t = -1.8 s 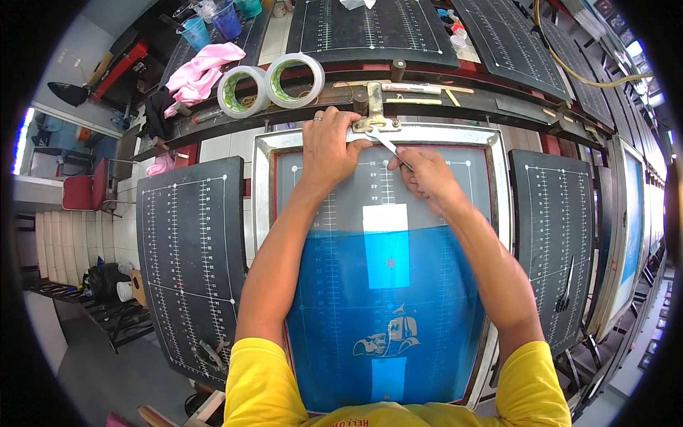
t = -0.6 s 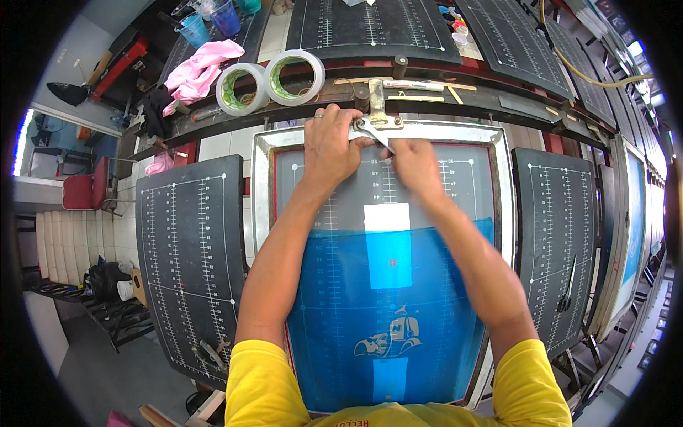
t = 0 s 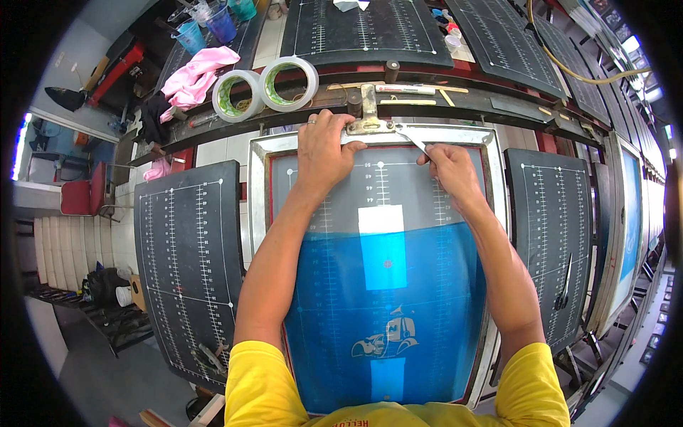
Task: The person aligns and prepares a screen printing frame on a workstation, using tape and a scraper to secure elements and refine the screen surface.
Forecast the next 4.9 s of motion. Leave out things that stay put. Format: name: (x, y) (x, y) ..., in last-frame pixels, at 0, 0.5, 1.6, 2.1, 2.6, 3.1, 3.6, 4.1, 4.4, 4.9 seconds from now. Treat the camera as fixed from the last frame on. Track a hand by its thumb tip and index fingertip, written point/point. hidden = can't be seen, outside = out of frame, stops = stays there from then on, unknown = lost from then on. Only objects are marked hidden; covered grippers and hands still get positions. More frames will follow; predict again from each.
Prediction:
silver open-end wrench: (418, 144) (414, 138) (381, 145) (380, 126) (373, 137) (403, 134) (412, 137) (411, 144) (397, 146) (380, 144)
right hand: (428, 149)/(419, 164) (424, 136)/(419, 151) (391, 148)/(384, 163) (389, 118)/(400, 134) (382, 137)/(381, 155) (409, 142)/(400, 160) (422, 136)/(422, 156) (418, 143)/(415, 153) (400, 151)/(391, 159) (389, 150)/(384, 169)

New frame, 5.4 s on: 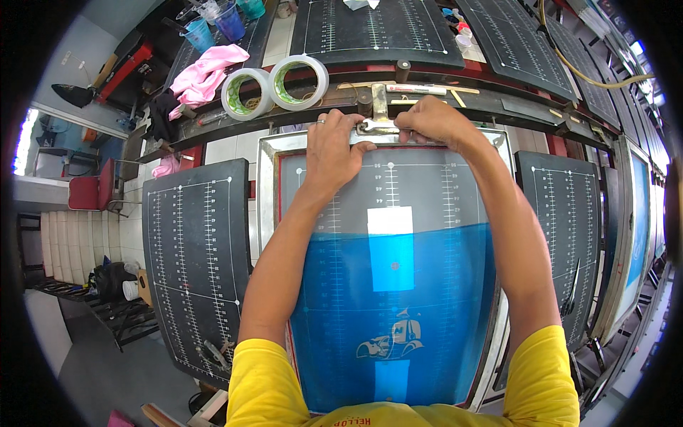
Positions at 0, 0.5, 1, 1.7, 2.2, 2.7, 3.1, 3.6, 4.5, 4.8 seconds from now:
silver open-end wrench: (388, 125) (386, 131) (380, 146) (425, 136) (424, 133) (422, 146) (412, 150) (393, 140) (374, 146) (370, 145)
right hand: (397, 124)/(404, 140) (394, 128)/(401, 145) (387, 150)/(375, 162) (435, 136)/(431, 152) (435, 132)/(434, 148) (430, 145)/(423, 156) (420, 153)/(406, 162) (403, 142)/(397, 158) (378, 150)/(371, 159) (371, 154)/(361, 160)

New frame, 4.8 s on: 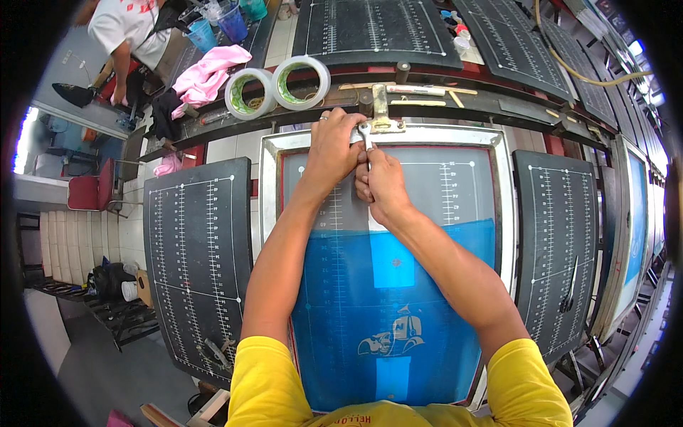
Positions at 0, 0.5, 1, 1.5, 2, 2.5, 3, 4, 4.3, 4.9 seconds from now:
silver open-end wrench: (368, 144) (537, 252) (545, 293) (546, 308) stops
aluminum screen printing frame with blue scooter stencil: (392, 268) (379, 261) (379, 261) (375, 255) (384, 248) stops
left hand: (361, 145)/(363, 121) (347, 122)/(345, 110) (246, 311)/(242, 295) (277, 368)/(274, 357) (278, 362)/(286, 360) (278, 362)/(287, 357) (277, 368)/(282, 361) (275, 362)/(279, 352) (277, 359)/(281, 346) (280, 372)/(285, 367)
right hand: (369, 153)/(359, 159) (536, 264)/(539, 257) (544, 299)/(550, 291) (494, 354)/(491, 341) (497, 347)/(490, 344) (497, 346)/(490, 343) (501, 349)/(492, 349) (499, 347)/(493, 346) (497, 345)/(492, 338) (496, 353)/(497, 341)

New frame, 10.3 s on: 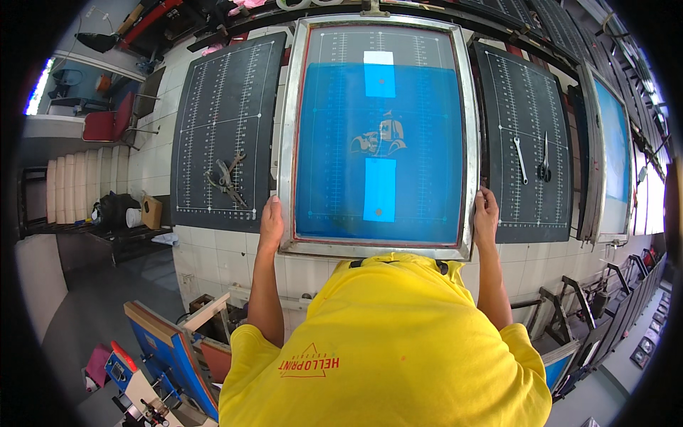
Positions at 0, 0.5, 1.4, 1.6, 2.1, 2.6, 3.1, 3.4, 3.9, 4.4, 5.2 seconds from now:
silver open-end wrench: (521, 160) (521, 160) (520, 159) (518, 159) (501, 98) (391, 20) (316, 16) (310, 17) (322, 11) (337, 4) (496, 90)
aluminum screen printing frame with blue scooter stencil: (380, 131) (381, 131) (380, 131) (379, 129) (379, 125) (383, 124) (382, 115) (382, 109) (383, 107) (385, 110) (379, 125)
left hand: (276, 197)/(279, 195) (276, 196)/(278, 194) (275, 197)/(279, 193) (275, 172)/(276, 166) (292, 56)/(290, 55) (296, 23)/(297, 28) (299, 24)/(302, 28) (300, 21)/(302, 25) (301, 21)/(309, 24) (302, 23)/(311, 26) (306, 22)/(304, 27)
right hand: (480, 193)/(478, 189) (481, 193)/(479, 189) (522, 167)/(527, 167) (521, 167)/(525, 170) (506, 107)/(509, 108) (402, 24)/(398, 20) (331, 11)/(327, 12) (320, 8)/(317, 11) (334, 7)/(330, 7) (350, 4)/(348, 2) (505, 100)/(503, 96)

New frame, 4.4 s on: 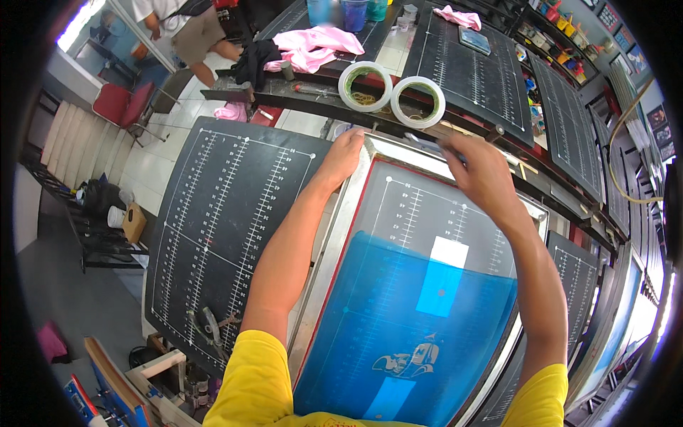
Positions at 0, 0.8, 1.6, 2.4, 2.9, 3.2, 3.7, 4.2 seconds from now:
silver open-end wrench: (431, 144) (548, 306) (545, 324) (543, 322) (544, 321) (544, 322) (544, 323) (556, 285)
aluminum screen printing frame with blue scooter stencil: (426, 310) (408, 304) (405, 301) (400, 301) (403, 300) (407, 300) (408, 300) (416, 301)
left hand: (361, 131)/(370, 136) (365, 127)/(359, 131) (360, 127)/(354, 135) (360, 126)/(353, 128) (362, 128)/(355, 130) (361, 128)/(353, 137) (357, 123)/(362, 138) (358, 124)/(360, 135)
right hand: (452, 156)/(449, 148) (549, 319)/(549, 313) (541, 333)/(543, 327) (540, 334)/(542, 327) (541, 332)/(542, 325) (542, 331)/(543, 325) (542, 331)/(543, 324) (553, 300)/(553, 290)

